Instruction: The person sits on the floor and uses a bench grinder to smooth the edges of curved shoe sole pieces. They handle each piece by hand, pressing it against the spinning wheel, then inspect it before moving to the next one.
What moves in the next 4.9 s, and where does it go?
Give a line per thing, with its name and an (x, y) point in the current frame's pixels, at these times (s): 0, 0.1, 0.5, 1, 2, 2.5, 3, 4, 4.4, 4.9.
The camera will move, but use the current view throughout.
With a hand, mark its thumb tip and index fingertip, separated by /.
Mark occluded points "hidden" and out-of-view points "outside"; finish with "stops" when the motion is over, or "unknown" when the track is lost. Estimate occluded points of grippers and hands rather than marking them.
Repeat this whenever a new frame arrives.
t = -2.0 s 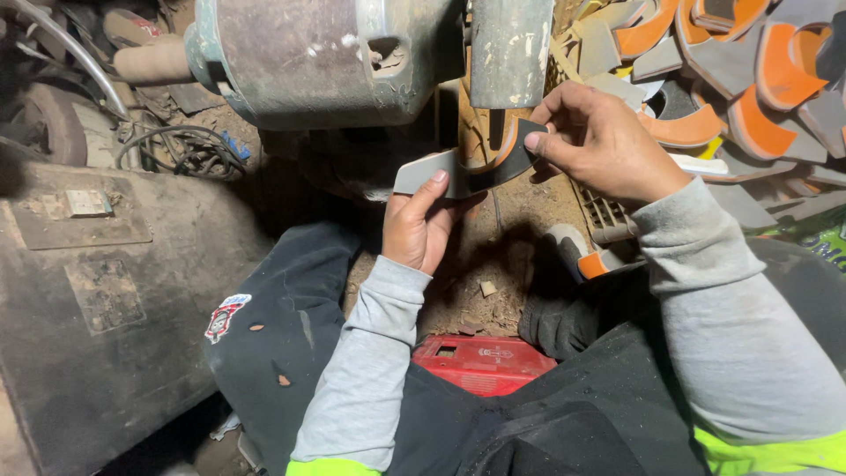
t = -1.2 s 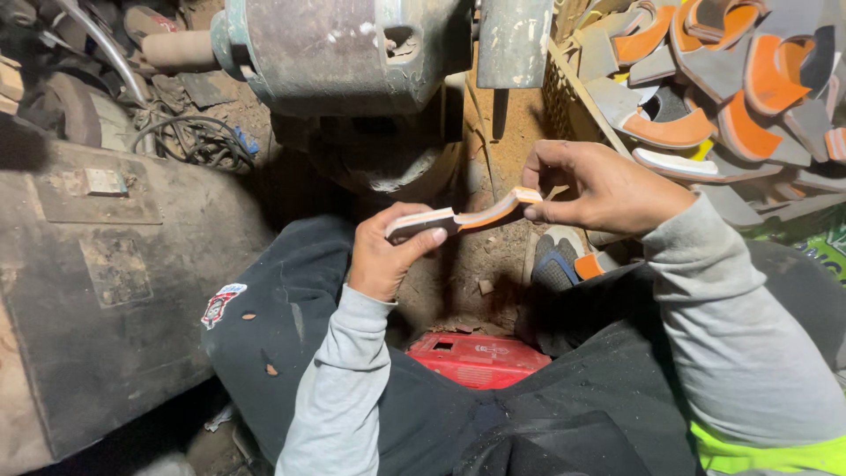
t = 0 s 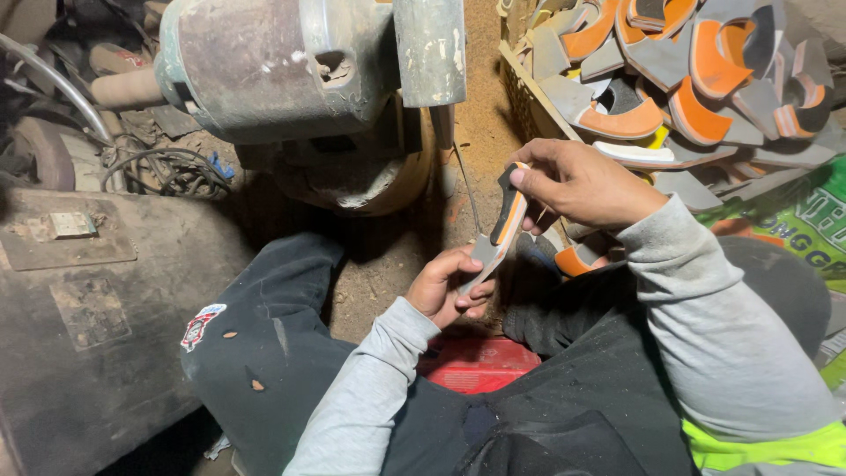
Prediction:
curved grey, black and orange sole piece: (500, 233) (499, 234) (486, 242) (505, 212) (483, 148) (478, 140) (491, 172) (477, 150) (476, 146) (487, 188)
left hand: (474, 262)/(494, 260) (476, 256)/(491, 265) (469, 240)/(481, 284) (512, 261)/(503, 221) (552, 185)/(539, 157) (545, 195)/(539, 172) (507, 194)/(512, 180) (467, 149)/(491, 160) (465, 138)/(488, 148) (531, 233)/(516, 211)
right hand: (513, 177)/(509, 177) (513, 179)/(513, 182) (512, 175)/(511, 193) (513, 171)/(510, 151) (482, 159)/(481, 115) (472, 146)/(468, 114) (473, 125)/(479, 114) (469, 99)/(484, 78) (473, 83)/(490, 68) (484, 163)/(469, 135)

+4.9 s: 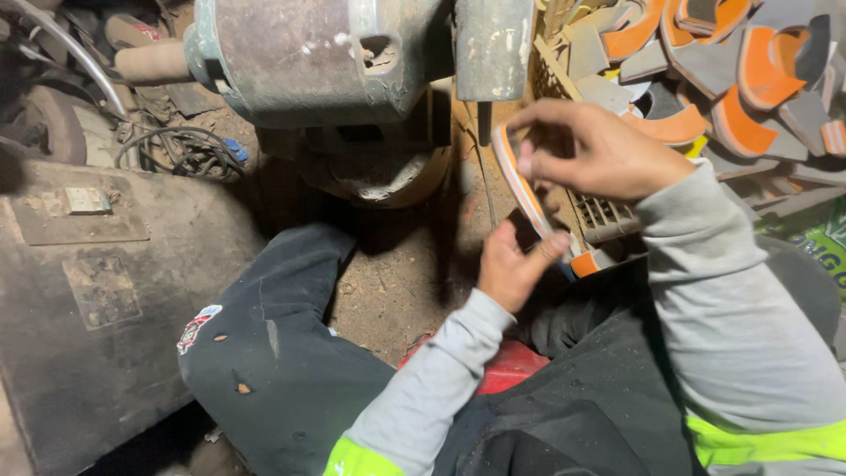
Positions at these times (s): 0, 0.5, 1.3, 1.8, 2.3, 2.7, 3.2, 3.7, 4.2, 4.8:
curved grey, black and orange sole piece: (524, 193) (525, 239) (734, 201) hidden hidden hidden hidden hidden hidden hidden
curved orange and grey sole piece: hidden hidden hidden hidden hidden hidden (499, 174) (406, 225) (523, 212) (520, 119)
left hand: (567, 243)/(550, 218) (530, 291)/(511, 264) (484, 293)/(469, 278) (348, 247)/(338, 234) (434, 252)/(429, 249) (487, 168)/(478, 165) (512, 167)/(506, 164) (414, 243)/(403, 247) (523, 255)/(496, 215) (575, 190)/(584, 171)
right hand: (525, 166)/(509, 136) (558, 206)/(542, 163) (751, 221)/(753, 207) (615, 234)/(629, 213) (532, 239)/(548, 221) (546, 203)/(561, 185) (559, 183)/(568, 157) (553, 196)/(567, 173) (535, 181)/(547, 156) (523, 116)/(526, 103)

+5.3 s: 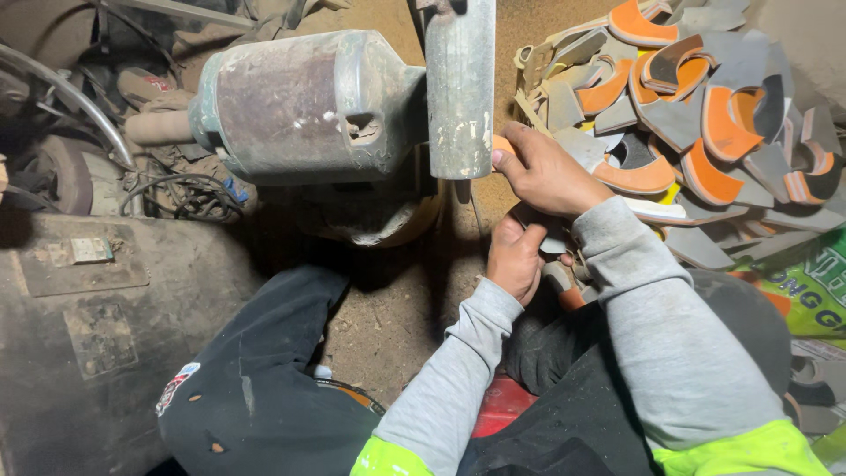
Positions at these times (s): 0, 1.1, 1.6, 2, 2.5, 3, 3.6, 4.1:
curved orange and grey sole piece: (529, 212) (539, 220) (503, 228) (506, 203) (529, 230) (508, 198) (502, 189) (501, 185)
left hand: (547, 225)/(557, 207) (551, 217)/(562, 218) (533, 264)/(533, 253) (549, 244)/(555, 239) (552, 239)/(558, 237) (572, 242)/(554, 221) (574, 227)/(566, 208) (559, 245)/(562, 223)
right hand: (493, 153)/(497, 141) (496, 136)/(496, 133) (507, 202)/(503, 190) (502, 174)/(506, 182) (499, 164)/(500, 169) (509, 211)/(521, 181) (506, 202)/(506, 164) (494, 196)/(514, 177)

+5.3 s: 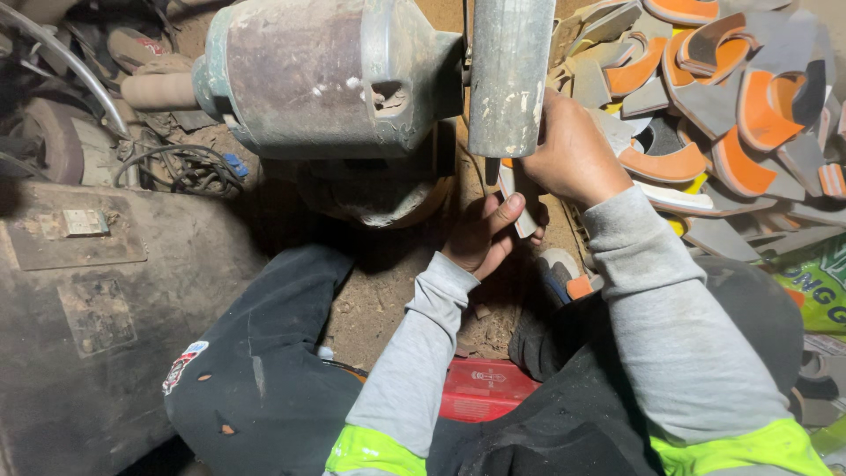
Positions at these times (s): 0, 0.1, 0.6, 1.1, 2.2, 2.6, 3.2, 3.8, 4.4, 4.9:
curved orange and grey sole piece: (513, 189) (512, 188) (511, 183) (515, 198) (539, 195) (530, 202) (515, 179) (545, 225) (519, 167) (519, 161)
left hand: (518, 197)/(529, 197) (517, 194)/(528, 194) (511, 182)/(526, 189) (529, 222)/(537, 214) (596, 239)/(584, 210) (557, 226)/(560, 206) (516, 177)/(531, 179) (580, 268)/(582, 251) (604, 211)/(613, 195) (603, 201)/(614, 183)
right hand: (510, 140)/(517, 106) (509, 139)/(517, 104) (498, 129)/(516, 101) (513, 158)/(520, 138) (530, 189)/(528, 157) (515, 165)/(516, 144) (504, 130)/(515, 104) (549, 197)/(553, 173) (527, 177)/(529, 141) (525, 162)/(548, 144)

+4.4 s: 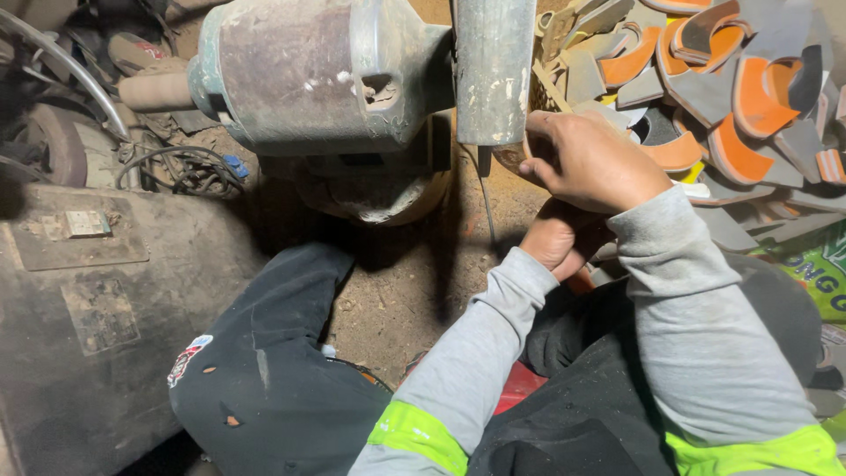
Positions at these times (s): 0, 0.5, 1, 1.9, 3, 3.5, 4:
curved orange and grey sole piece: (514, 159) (515, 153) (518, 159) (513, 181) (539, 202) (537, 194) (514, 160)
left hand: (601, 201)/(610, 185) (599, 191)/(610, 173) (567, 212)/(582, 186) (518, 188)/(524, 180) (596, 227)/(603, 222) (576, 233)/(580, 225) (614, 183)/(629, 176)
right hand: (522, 168)/(523, 132) (520, 153)/(542, 134) (515, 142)/(518, 119) (508, 112)/(523, 114) (521, 175)/(540, 180) (536, 172)/(538, 170) (528, 169)/(517, 134)

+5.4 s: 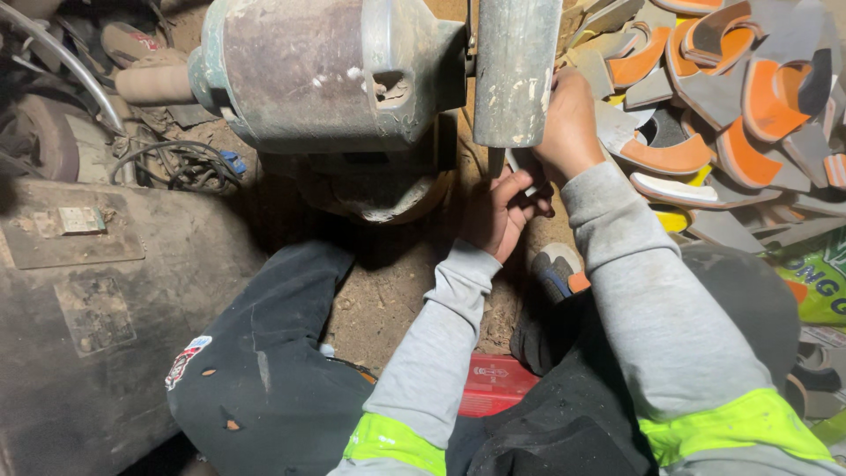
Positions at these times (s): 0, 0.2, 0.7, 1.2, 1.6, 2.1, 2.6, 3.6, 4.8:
curved orange and grey sole piece: (518, 167) (517, 165) (549, 211) (537, 192) (519, 156) (522, 155) (522, 154) (521, 181) (551, 226)
left hand: (524, 176)/(530, 170) (523, 173)/(527, 167) (621, 239)/(622, 247) (564, 234)/(569, 232) (603, 222)/(614, 199) (616, 198)/(645, 192) (607, 218)/(619, 195) (530, 203)/(536, 205) (572, 272)/(570, 263)
right hand: (515, 92)/(533, 93) (515, 88)/(531, 87) (536, 194)/(546, 189) (540, 161)/(547, 156) (528, 157)/(532, 116) (536, 161)/(559, 147) (523, 148)/(538, 127) (515, 109)/(538, 98) (563, 207)/(549, 199)

